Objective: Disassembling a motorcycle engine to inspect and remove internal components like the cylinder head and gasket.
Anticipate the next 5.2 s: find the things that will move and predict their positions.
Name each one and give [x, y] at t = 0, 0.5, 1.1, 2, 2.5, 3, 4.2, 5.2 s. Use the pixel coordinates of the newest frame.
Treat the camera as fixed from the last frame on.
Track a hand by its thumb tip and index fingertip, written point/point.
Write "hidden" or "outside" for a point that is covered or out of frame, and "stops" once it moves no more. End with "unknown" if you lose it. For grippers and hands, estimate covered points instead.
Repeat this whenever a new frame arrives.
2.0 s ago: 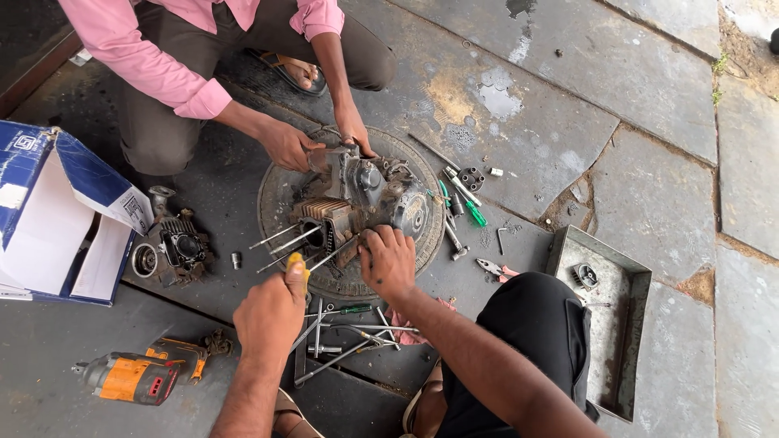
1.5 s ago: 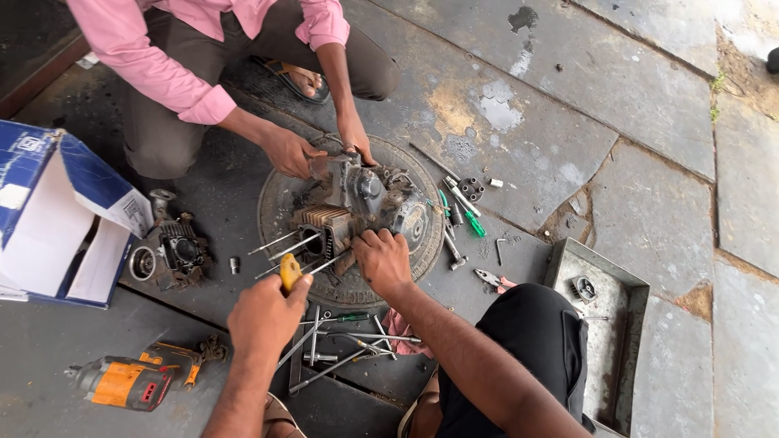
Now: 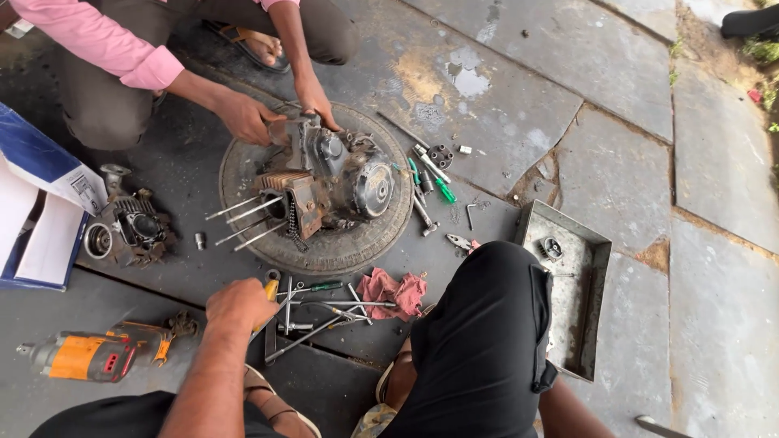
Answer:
right hand: [525, 302]/[514, 304] [552, 231]/[546, 242] [317, 222]/[316, 205] [310, 223]/[316, 213] [313, 221]/[315, 212] [316, 218]/[314, 210] [313, 221]/[310, 207] [323, 222]/[321, 207]

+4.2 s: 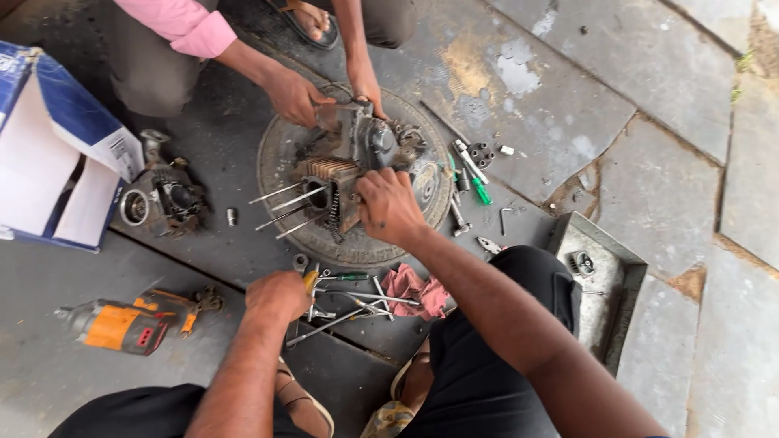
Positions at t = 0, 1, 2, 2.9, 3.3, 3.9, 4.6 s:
yellow T-handle hex key: [309, 282] [313, 279] [316, 277] [326, 287] [323, 276] stops
small steel roller bolt: [359, 200] [367, 200] [547, 179] [585, 203] hidden hidden hidden
dark metal timing chain: [333, 213] [333, 213] [333, 213] [333, 213] [324, 225] [317, 232] [323, 216]
left hand: [313, 302]/[296, 293] [316, 299]/[298, 292] [317, 299]/[300, 292] [317, 293]/[304, 284] [332, 240]/[321, 242] [315, 258]/[305, 262] [315, 270]/[299, 272]
right hand: [362, 206]/[361, 191] [372, 209]/[373, 193] [543, 183]/[552, 176] [600, 192]/[593, 187] [393, 284]/[389, 258] [374, 251]/[374, 224] [386, 206]/[417, 156]

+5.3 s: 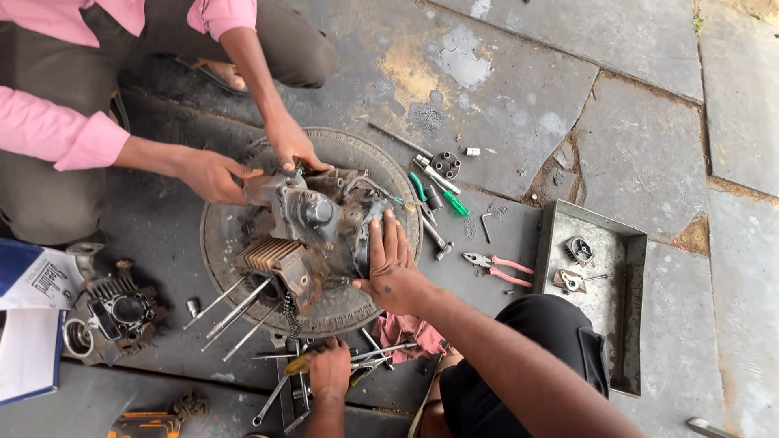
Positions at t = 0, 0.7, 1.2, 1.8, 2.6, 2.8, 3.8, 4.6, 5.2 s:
long green-handled screwdriver: [280, 356] [280, 356] [280, 356] [280, 356] hidden hidden [335, 258] [322, 256] [322, 259]
left hand: [337, 354]/[332, 341] [337, 356]/[339, 354] [333, 363]/[329, 363] [337, 372]/[338, 371] [374, 336]/[373, 335] [429, 318]/[425, 322] [412, 277]/[404, 288] [393, 248]/[394, 251] [394, 259]/[391, 273]
right hand: [354, 283]/[378, 220] [351, 284]/[372, 224] [350, 282]/[369, 226] [352, 281]/[370, 225] [348, 281]/[368, 223] [347, 281]/[370, 225] [441, 282]/[435, 293] [357, 272]/[369, 252] [358, 277]/[364, 254]

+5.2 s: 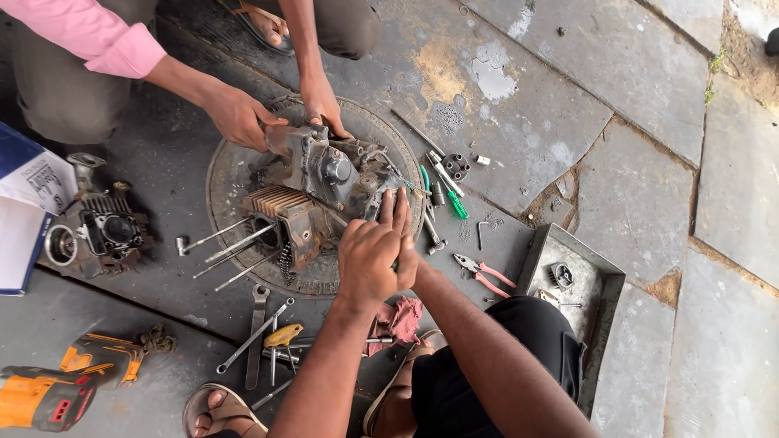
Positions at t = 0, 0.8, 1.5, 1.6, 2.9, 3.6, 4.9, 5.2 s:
finned engine cylinder block: [284, 221] [284, 221] [284, 221] [284, 221] [280, 228] [209, 276] [220, 310] [216, 281]
long green-handled screwdriver: [337, 218] [240, 294] [154, 361] [193, 355] [289, 340] stops
left hand: [410, 232]/[401, 246] [382, 205]/[377, 222] [57, 295]/[82, 311] [141, 291]/[152, 311] [297, 241]/[241, 188] [219, 282]/[197, 233] [242, 339]/[188, 275] [237, 310]/[185, 260]
right hand: [358, 247]/[367, 226] [353, 246]/[381, 192] [354, 240]/[387, 189] [354, 237]/[388, 188] [358, 239]/[390, 189] [359, 235]/[392, 184] stops

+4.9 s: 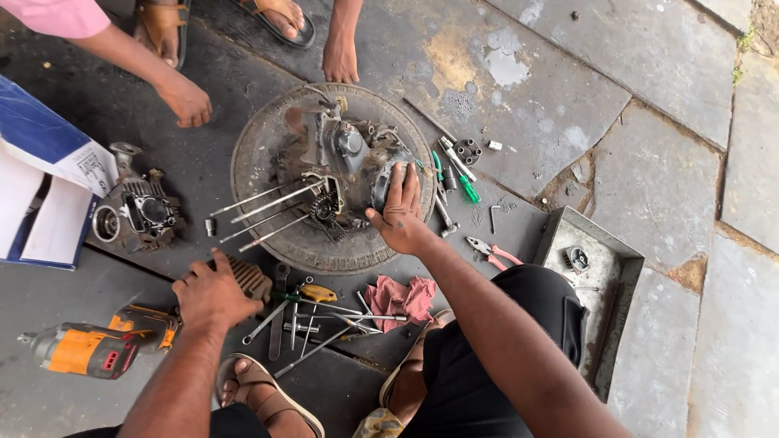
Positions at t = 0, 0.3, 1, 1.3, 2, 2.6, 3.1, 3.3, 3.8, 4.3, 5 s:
finned engine cylinder block: [243, 282] [238, 257] [223, 280] stops
black cam chain guide roller: hidden hidden hidden [334, 205] [321, 218] [316, 237] [337, 265] [333, 247] [333, 237] stops
left hand: [263, 310]/[214, 251] [259, 286]/[212, 240] [307, 256]/[297, 256] [338, 213]/[342, 219] [321, 220]/[317, 232] [310, 246]/[309, 232] [328, 279]/[330, 256] [328, 270]/[319, 232] [314, 244]/[316, 230] stops
right hand: [369, 212]/[400, 165] [373, 214]/[405, 166] [375, 208]/[408, 163] [374, 208]/[408, 163] [371, 208]/[404, 162] [364, 221]/[372, 189] [342, 273]/[338, 247] [350, 262]/[344, 247] [356, 239]/[348, 246] [351, 246]/[337, 249] [352, 237]/[341, 247]

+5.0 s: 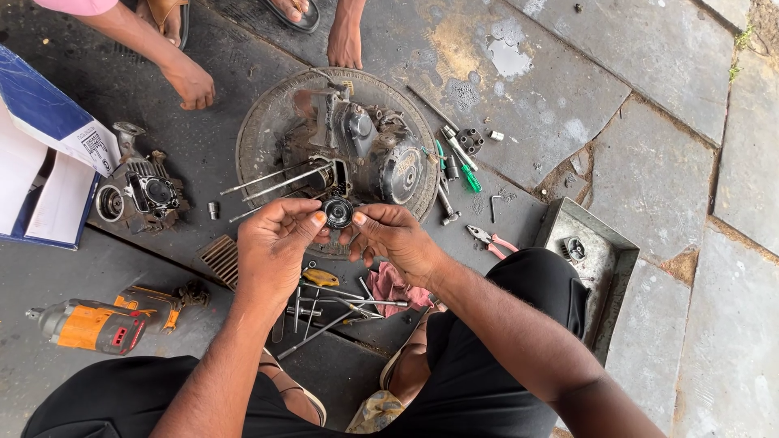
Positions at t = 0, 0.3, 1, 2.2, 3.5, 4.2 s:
finned engine cylinder block: [222, 259] [222, 259] [222, 259] [239, 280] [364, 197] [359, 196]
black cam chain guide roller: [337, 213] [339, 210] [532, 201] hidden hidden hidden
left hand: [321, 217]/[322, 207] [322, 218]/[322, 209] [216, 235]/[195, 231] [231, 306]/[231, 230] [364, 241]/[334, 170] [353, 239]/[323, 163]
right hand: [359, 215]/[347, 226] [360, 212]/[348, 218] [542, 197]/[542, 203] [472, 187]/[467, 169] [412, 150]/[373, 174] [406, 150]/[365, 171]

